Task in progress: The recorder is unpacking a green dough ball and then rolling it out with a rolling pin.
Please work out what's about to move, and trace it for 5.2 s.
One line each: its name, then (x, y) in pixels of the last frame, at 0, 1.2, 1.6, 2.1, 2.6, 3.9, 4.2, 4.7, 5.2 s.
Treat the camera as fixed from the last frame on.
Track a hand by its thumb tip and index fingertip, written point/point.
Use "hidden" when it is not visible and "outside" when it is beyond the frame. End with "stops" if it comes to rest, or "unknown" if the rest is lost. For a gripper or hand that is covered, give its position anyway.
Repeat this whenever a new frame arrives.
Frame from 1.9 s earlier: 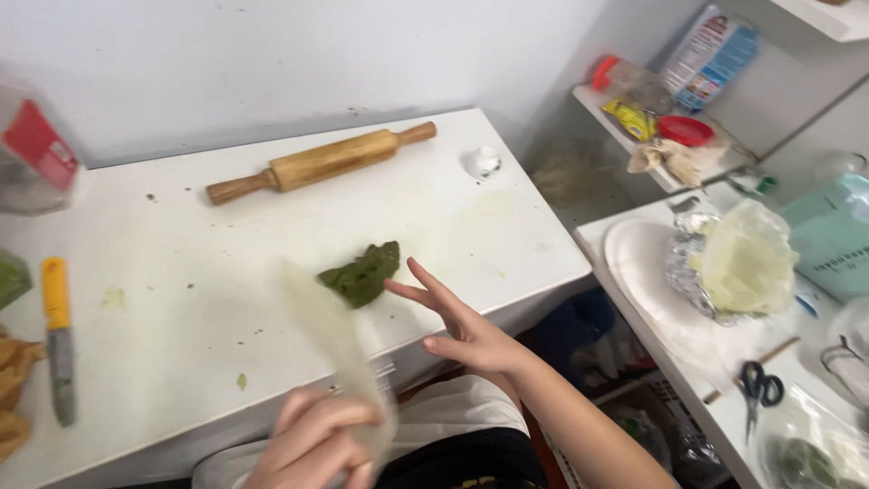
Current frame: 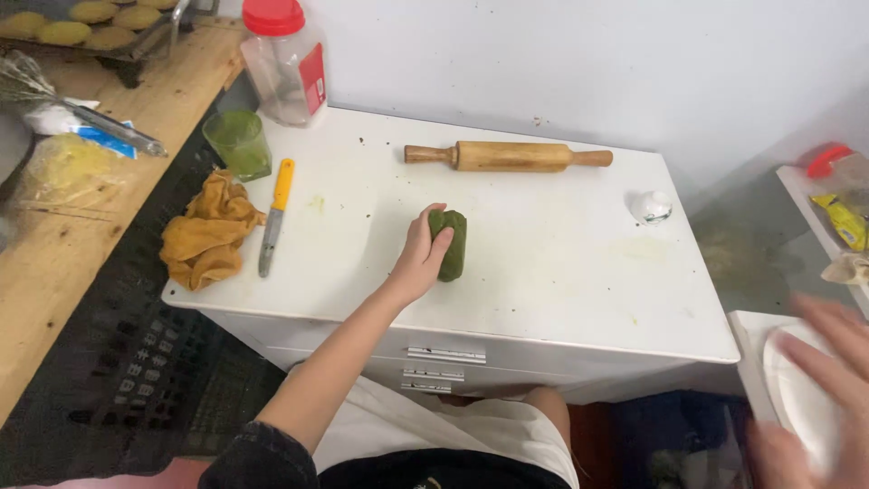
green dough: (449, 243) (444, 243) (436, 236) (412, 172) (444, 191) (460, 163) (464, 162) (465, 174) (480, 183)
left hand: (446, 229)/(440, 207) (435, 213)/(447, 211) (432, 210)/(440, 210) (400, 196)/(396, 182) (340, 182)/(346, 178) (389, 221)/(386, 190) (392, 191)/(381, 155) (388, 174)/(376, 143) (484, 205)/(472, 174)
right hand: (760, 397)/(793, 335) (439, 234)/(441, 233) (427, 236)/(431, 231) (419, 171)/(433, 160) (423, 198)/(433, 208) (481, 215)/(475, 190) (424, 176)/(423, 166) (410, 191)/(418, 188) (470, 189)/(477, 183)

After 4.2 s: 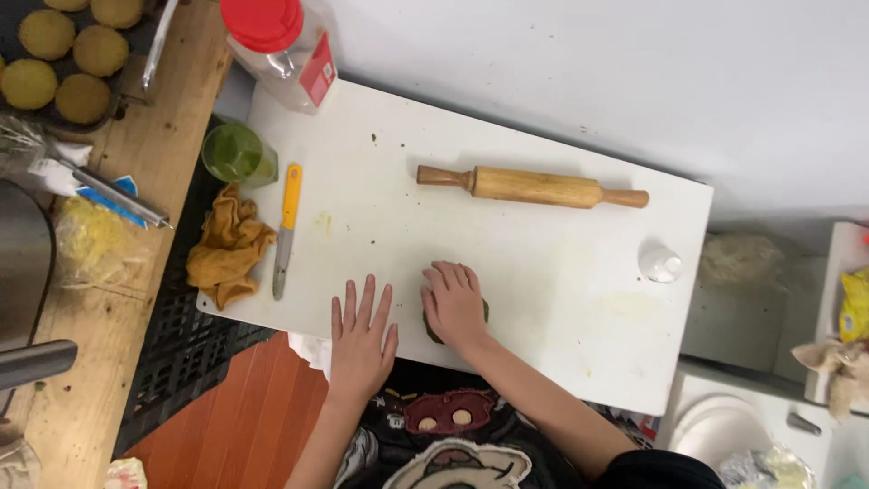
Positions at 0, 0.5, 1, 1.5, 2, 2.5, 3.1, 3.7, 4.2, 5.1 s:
green dough: (456, 312) (460, 309) (472, 309) (482, 309) (482, 319) (454, 260) (434, 250) (434, 255) (431, 249) (434, 257)
wooden rolling pin: (535, 187) (535, 187) (535, 187) (535, 187) (543, 185) (538, 208) (425, 262) (429, 248) (426, 271) (435, 287)
left hand: (393, 326)/(386, 286) (391, 314)/(382, 270) (474, 312)/(473, 268) (483, 320)/(482, 272) (472, 322)/(472, 283) (452, 270)/(437, 227) (408, 252)/(407, 217) (378, 219)/(383, 200) (363, 260)/(367, 221) (347, 259)/(341, 262)
right hand: (425, 293)/(426, 273) (412, 291)/(421, 279) (472, 262)/(482, 248) (526, 240)/(541, 221) (548, 205)/(549, 166) (552, 233)/(555, 189) (427, 282)/(439, 240) (481, 219)/(483, 204) (495, 262)/(497, 231) (515, 270)/(519, 269)

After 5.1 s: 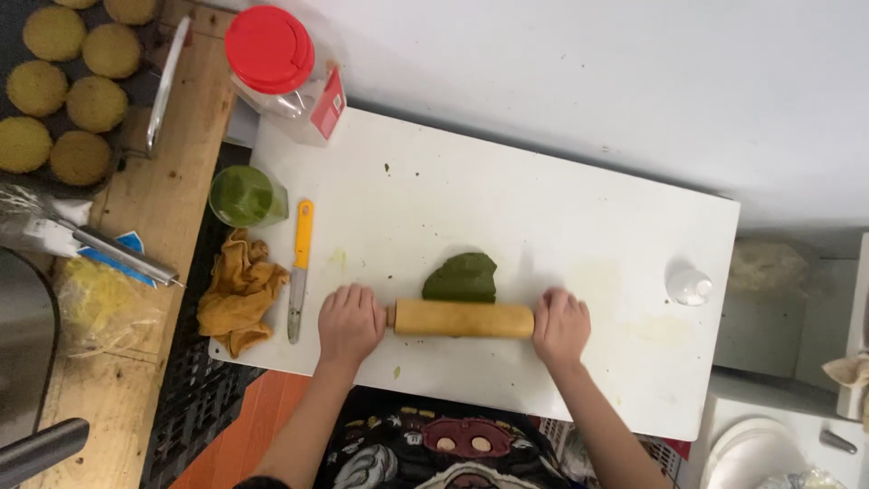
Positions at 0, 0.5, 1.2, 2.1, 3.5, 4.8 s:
wooden rolling pin: (463, 319) (461, 330) (468, 352) (469, 255) (469, 280) (465, 303)
left hand: (374, 295)/(368, 298) (375, 309)/(368, 313) (378, 351)/(375, 355) (380, 237)/(377, 248) (380, 258)/(373, 265) (375, 284)/(369, 294)
right hand: (543, 300)/(547, 298) (546, 319)/(548, 302) (556, 318)/(557, 311) (552, 238)/(552, 229) (550, 267)/(551, 255) (546, 285)/(546, 274)

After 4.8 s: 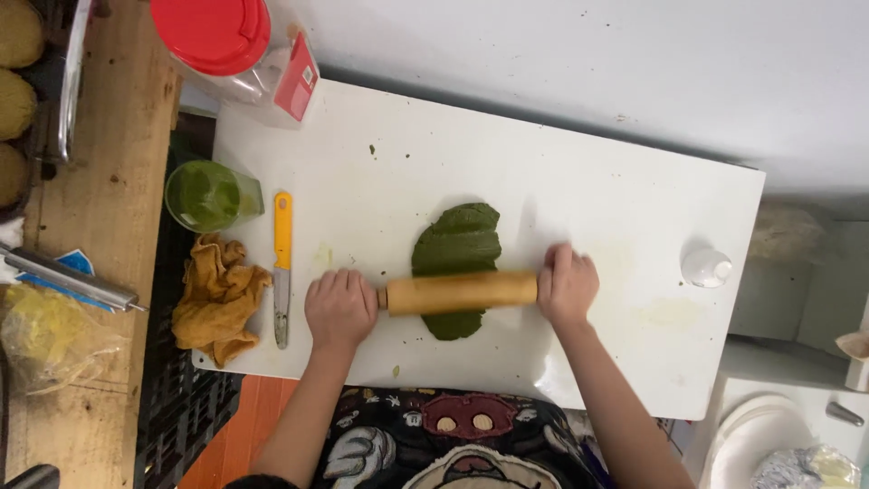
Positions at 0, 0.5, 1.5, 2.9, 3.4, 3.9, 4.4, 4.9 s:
wooden rolling pin: (462, 292) (463, 264) (460, 221) (460, 224) (465, 304) (463, 342) (459, 338) (453, 342)
left hand: (362, 276)/(356, 287) (368, 246)/(360, 255) (362, 238)/(360, 250) (360, 229)/(354, 237) (367, 298)/(359, 304) (372, 325)/(364, 330) (359, 333)/(351, 332) (360, 329)/(352, 335)
right hand: (549, 268)/(550, 256) (551, 244)/(552, 236) (552, 167)/(548, 159) (551, 187)/(550, 176) (550, 273)/(550, 268) (549, 325)/(548, 320) (554, 314)/(555, 310) (540, 319)/(540, 317)

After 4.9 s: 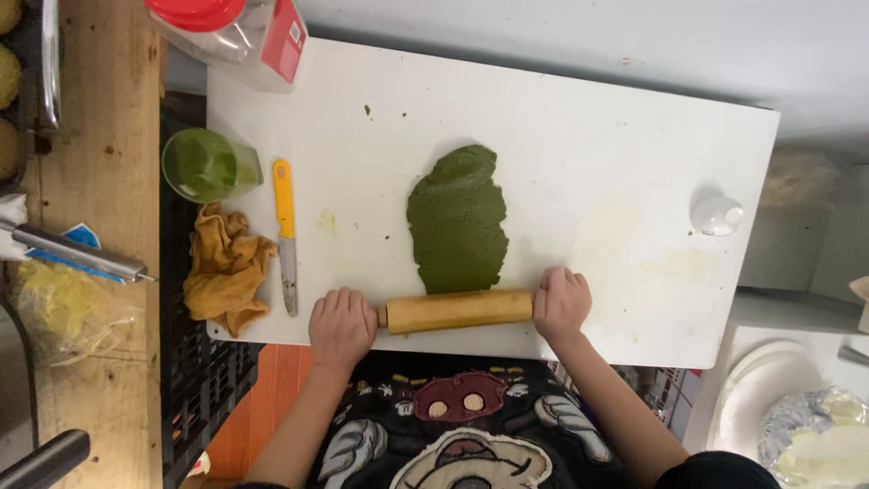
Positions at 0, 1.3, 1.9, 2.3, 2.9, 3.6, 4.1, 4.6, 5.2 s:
green dough: (458, 230) (450, 237) (451, 238) (453, 248) (451, 243) (452, 249) (454, 237) stops
wooden rolling pin: (458, 310) (455, 244) (455, 267) (456, 342) (454, 355) (453, 339) (454, 321) (457, 314) (459, 268)
left hand: (364, 300)/(357, 307) (357, 237)/(352, 244) (360, 250)/(355, 258) (366, 328)/(361, 330) (361, 343)/(355, 348) (362, 323)/(357, 324) (362, 310)/(355, 316) (365, 298)/(360, 298) (361, 260)/(357, 266)
right hand: (544, 285)/(544, 282) (546, 223)/(546, 218) (545, 246)/(545, 240) (544, 323)/(546, 320) (545, 337)/(546, 336) (543, 317)/(542, 314) (545, 307)/(545, 305) (547, 295)/(547, 292) (549, 251)/(551, 247)

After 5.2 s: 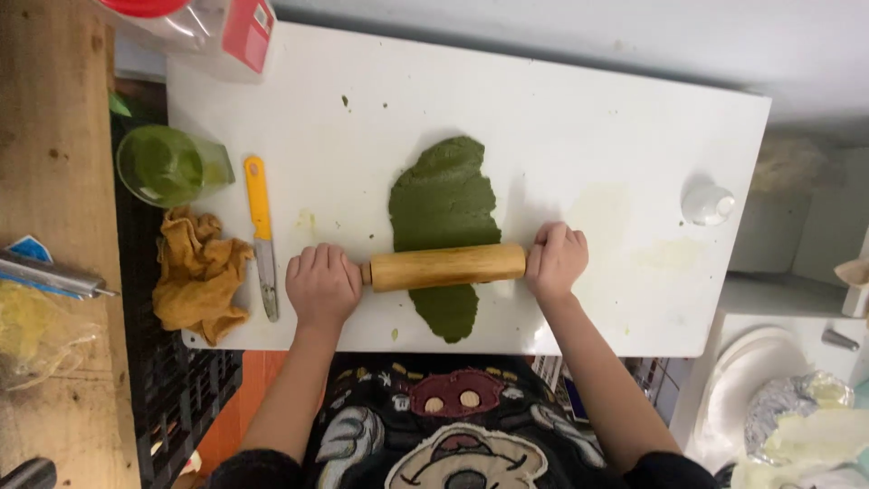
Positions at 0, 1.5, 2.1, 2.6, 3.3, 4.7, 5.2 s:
wooden rolling pin: (448, 266) (443, 274) (445, 268) (445, 270) (445, 255) (439, 226) (438, 227)
left hand: (345, 262)/(341, 268) (336, 256)/(333, 268) (340, 262)/(336, 269) (337, 263)/(334, 273) (337, 242)/(334, 253) (333, 233)/(326, 238) (332, 235)/(328, 243)
right hand: (541, 245)/(542, 241) (537, 251)/(534, 248) (540, 239)/(537, 236) (540, 240)/(537, 237) (542, 225)/(540, 220) (536, 190)/(533, 188) (531, 194)/(530, 196)

